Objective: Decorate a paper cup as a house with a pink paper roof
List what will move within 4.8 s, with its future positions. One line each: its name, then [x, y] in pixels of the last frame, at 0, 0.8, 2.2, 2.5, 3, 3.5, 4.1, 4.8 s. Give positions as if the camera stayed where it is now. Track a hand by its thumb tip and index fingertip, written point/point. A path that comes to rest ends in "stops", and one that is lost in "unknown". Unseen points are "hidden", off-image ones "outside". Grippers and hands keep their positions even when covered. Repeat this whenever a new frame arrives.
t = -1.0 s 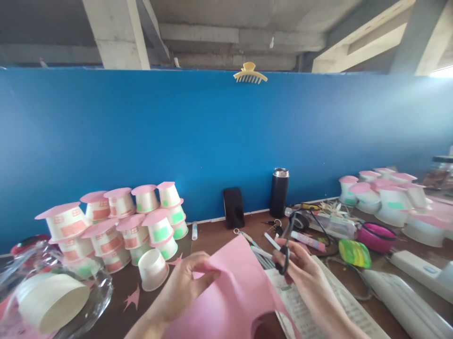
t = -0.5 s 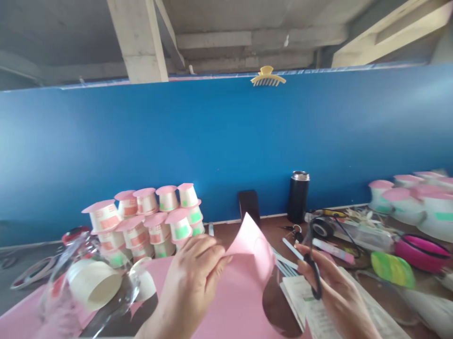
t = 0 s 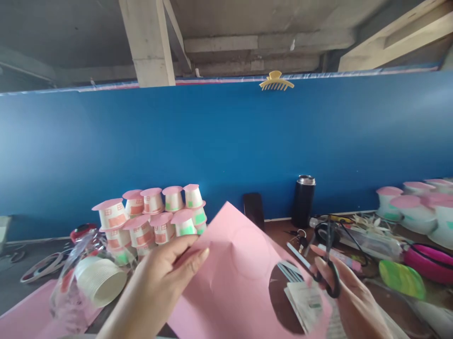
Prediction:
pink paper sheet: [234, 281] [227, 285] [251, 288] [255, 290] stops
black-handled scissors: [326, 266] [293, 311] [297, 288] [293, 286] [288, 288] stops
left hand: [208, 255]/[201, 269] [216, 251]/[219, 241] [240, 253]/[236, 262] [239, 257]/[236, 271] [234, 259]/[231, 275] [235, 261]/[233, 276] [235, 262]/[233, 276] [236, 261]/[235, 273]
right hand: [318, 260]/[312, 248] [299, 331]/[290, 337] [289, 287]/[278, 285] [284, 291]/[283, 298] [281, 292]/[270, 289] [280, 292]/[268, 287] [276, 297]/[278, 302] [277, 300]/[283, 304]

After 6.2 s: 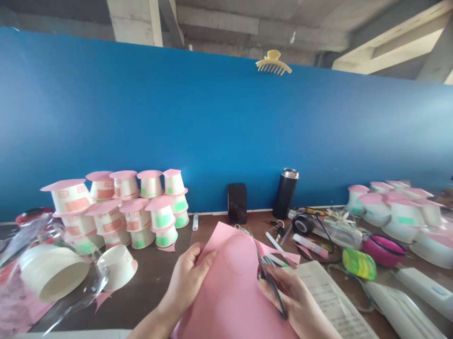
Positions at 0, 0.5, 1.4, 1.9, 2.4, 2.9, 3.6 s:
pink paper sheet: [226, 284] [225, 284] [222, 283] [221, 283] [218, 282] [215, 282] [213, 282]
left hand: [215, 251]/[216, 254] [214, 250]/[205, 264] [212, 247]/[203, 261] [211, 247]/[198, 261] [209, 245]/[194, 259] [208, 244]/[194, 258] [207, 242]/[190, 256]
right hand: [259, 283]/[248, 275] [258, 283]/[247, 277] [256, 282]/[246, 281] [255, 281]/[262, 299] [256, 282]/[260, 301] [256, 284]/[259, 301] [256, 288]/[248, 295]

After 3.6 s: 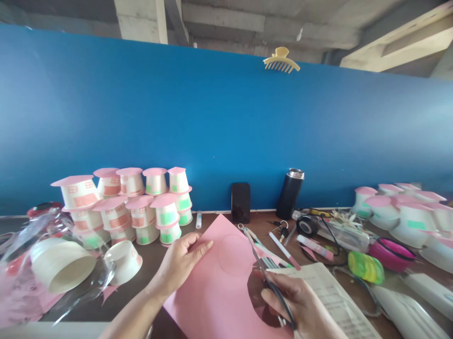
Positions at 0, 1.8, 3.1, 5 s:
pink paper sheet: [218, 281] [209, 282] [207, 284] [205, 291]
black-handled scissors: [268, 280] hidden [269, 296] hidden
left hand: [212, 241]/[195, 254] [202, 238]/[192, 252] [201, 238]/[193, 251] [204, 244]/[193, 256]

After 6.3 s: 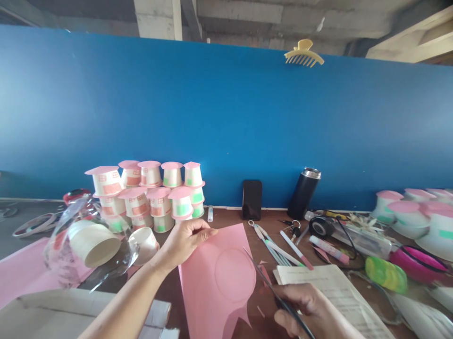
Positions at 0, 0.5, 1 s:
right hand: [269, 313]/[282, 330] [271, 321]/[283, 333] [269, 321]/[273, 335]

